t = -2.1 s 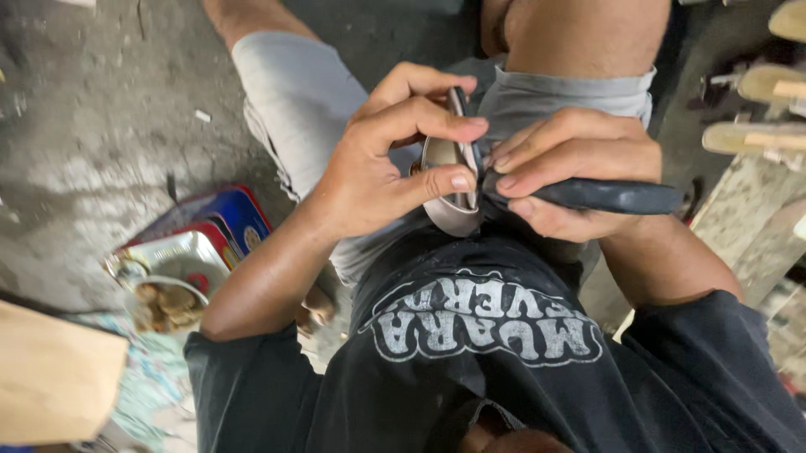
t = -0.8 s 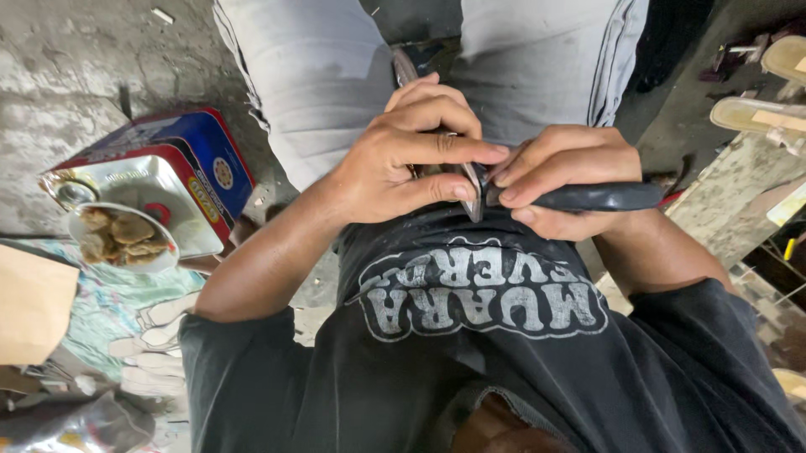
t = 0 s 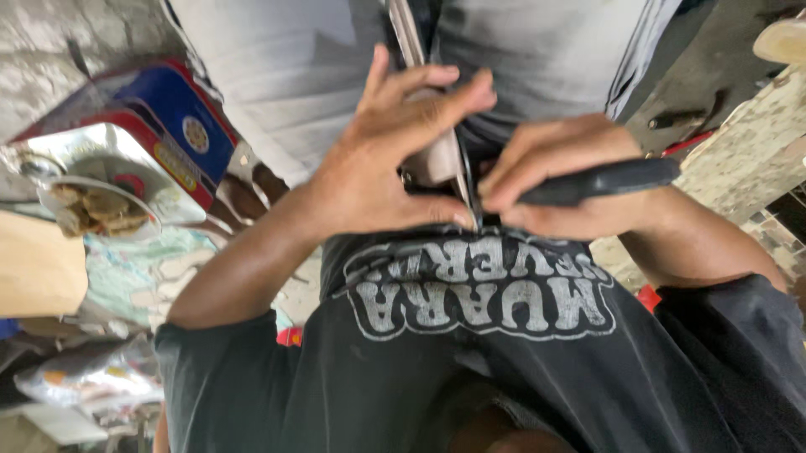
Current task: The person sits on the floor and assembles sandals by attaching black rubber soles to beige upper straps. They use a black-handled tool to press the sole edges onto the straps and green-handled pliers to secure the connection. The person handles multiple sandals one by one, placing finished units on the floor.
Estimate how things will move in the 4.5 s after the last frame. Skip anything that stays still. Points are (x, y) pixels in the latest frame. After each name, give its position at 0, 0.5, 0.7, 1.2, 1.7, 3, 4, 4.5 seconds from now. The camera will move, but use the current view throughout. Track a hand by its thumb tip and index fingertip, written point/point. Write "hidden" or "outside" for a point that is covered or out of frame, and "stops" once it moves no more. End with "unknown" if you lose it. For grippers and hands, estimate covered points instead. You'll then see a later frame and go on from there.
black-handled hammer: (573, 187) (563, 180) (589, 175) (554, 195) (560, 183) (569, 141) stops
beige sandal with gold ornament: (437, 120) (438, 127) (439, 121) (424, 75) (451, 84) (457, 116) outside outside
left hand: (471, 229)/(484, 75) (459, 225)/(478, 82) (469, 209)/(496, 82) (446, 143)/outside (464, 184)/outside (455, 161)/(462, 39) outside outside
right hand: (500, 219)/(493, 203) (505, 214)/(496, 201) (518, 218)/(506, 178) (481, 190)/(511, 144) (495, 181)/(498, 165) (504, 173)/(502, 153) (787, 38)/outside (704, 10)/(647, 23)

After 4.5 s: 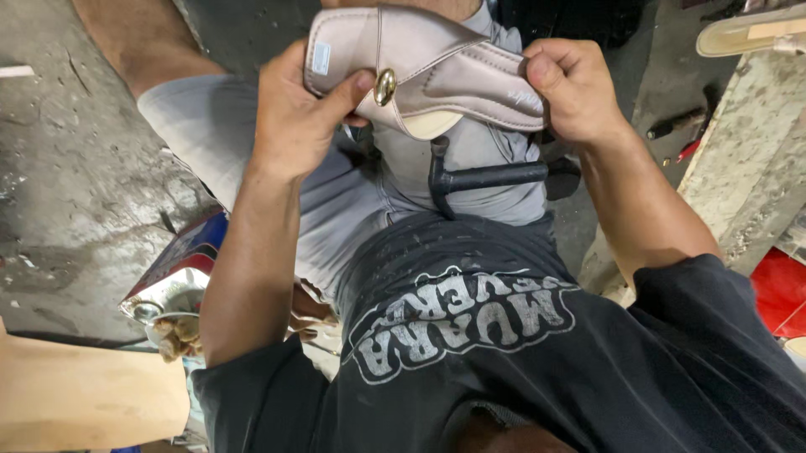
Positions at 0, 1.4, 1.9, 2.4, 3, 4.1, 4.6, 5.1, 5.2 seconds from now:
left hand: (367, 77)/(359, 61) outside outside outside outside outside outside outside (186, 13)/outside

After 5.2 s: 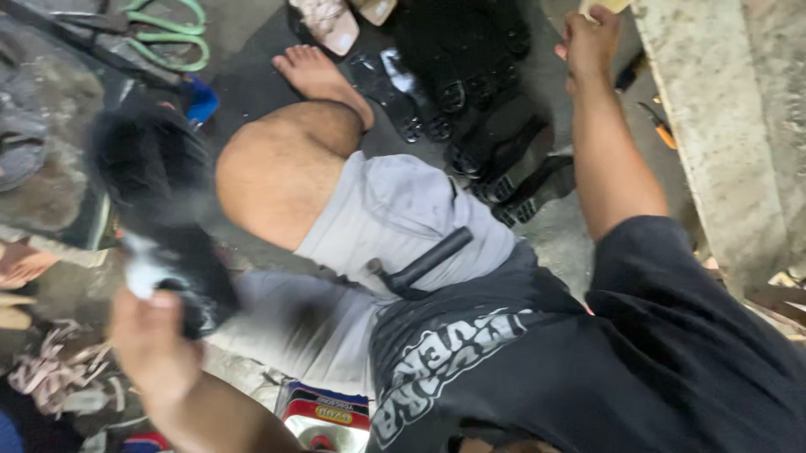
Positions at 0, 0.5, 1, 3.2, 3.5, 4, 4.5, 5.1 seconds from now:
black rubber sole: (164, 214) (309, 225) (318, 220) (318, 220) (318, 220) (380, 172) (356, 320) (310, 380)
beige strappy sandal upper: hidden (604, 1) (442, 238) (109, 248) (219, 384) (278, 354) (262, 391) outside
left hand: (170, 290)/(167, 276) (249, 277)/(215, 271) (376, 284)/(442, 223) (99, 356)/(62, 340) (180, 385)/(140, 364) (240, 353)/(239, 331) (235, 403)/(218, 347) outside/(206, 399)
right hand: outside outside (407, 170)/(405, 159) (123, 237)/(98, 238) (279, 238)/(254, 214) (355, 139)/(353, 112) (331, 349)/(313, 305) (303, 363)/(279, 336)

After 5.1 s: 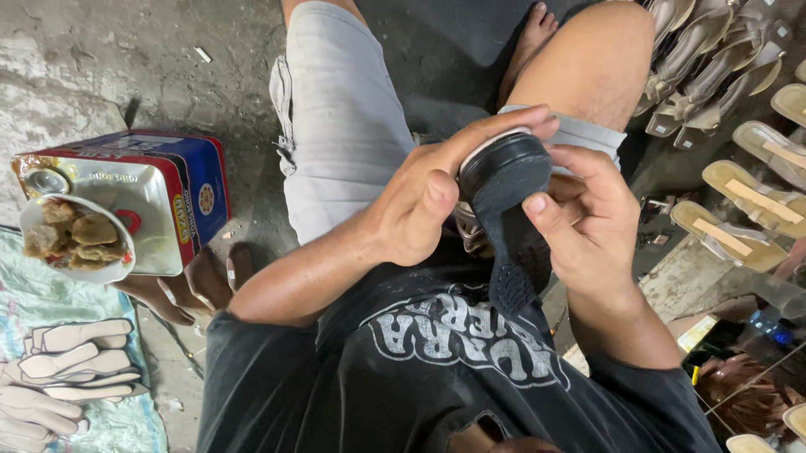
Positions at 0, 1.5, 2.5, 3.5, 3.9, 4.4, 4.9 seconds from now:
black rubber sole: (506, 214) (591, 156) (656, 170) (625, 205) (552, 146) (642, 118) (672, 85)
beige strappy sandal upper: (476, 189) (525, 133) (554, 162) (534, 186) (488, 178) (541, 134) (548, 119)
left hand: (429, 187)/(527, 110) (497, 208)/(484, 195) (547, 186)/(557, 148) (533, 205)/(526, 180) (389, 97)/(384, 57) (545, 144)/(561, 110) (559, 110)/(564, 90)
right hand: (533, 200)/(547, 159) (607, 140)/(614, 129) (582, 182)/(595, 165) (581, 203)/(628, 165) (563, 195)/(606, 162) (590, 155)/(617, 129) (618, 120)/(630, 110)

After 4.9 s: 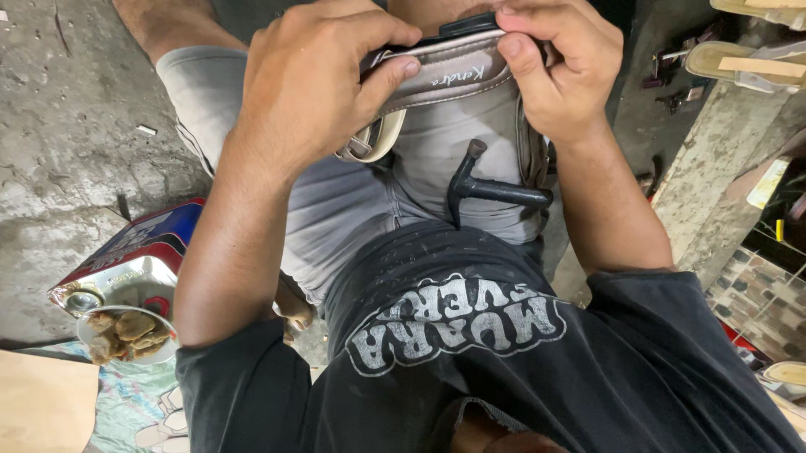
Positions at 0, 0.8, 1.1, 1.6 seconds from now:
black rubber sole: (422, 40) (414, 84) (413, 99) (409, 120)
beige strappy sandal upper: (416, 78) (415, 100) (413, 114) (410, 133)
left hand: (412, 68)/(408, 42) (434, 106)/(437, 85) (433, 116)/(436, 98) (418, 160)/(426, 143)
right hand: (500, 35)/(510, 16) (502, 91)/(507, 54) (482, 111)/(496, 71) (462, 136)/(479, 102)

